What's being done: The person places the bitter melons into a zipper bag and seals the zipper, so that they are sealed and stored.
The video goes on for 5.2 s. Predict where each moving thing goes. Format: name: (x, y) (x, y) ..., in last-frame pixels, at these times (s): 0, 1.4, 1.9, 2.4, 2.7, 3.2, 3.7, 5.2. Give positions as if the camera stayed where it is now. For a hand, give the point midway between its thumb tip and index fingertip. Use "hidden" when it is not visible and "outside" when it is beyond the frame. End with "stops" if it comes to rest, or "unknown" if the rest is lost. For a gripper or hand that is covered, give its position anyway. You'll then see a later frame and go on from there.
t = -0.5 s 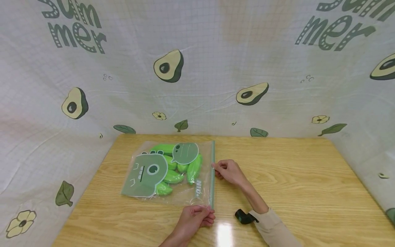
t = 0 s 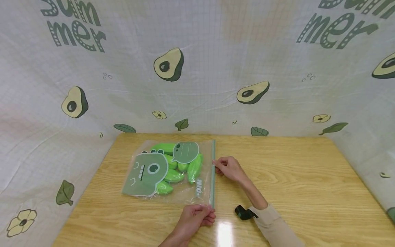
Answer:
right hand: (216, 167) (215, 160) (216, 157) (216, 154) (217, 152) (217, 150) (217, 148) unknown

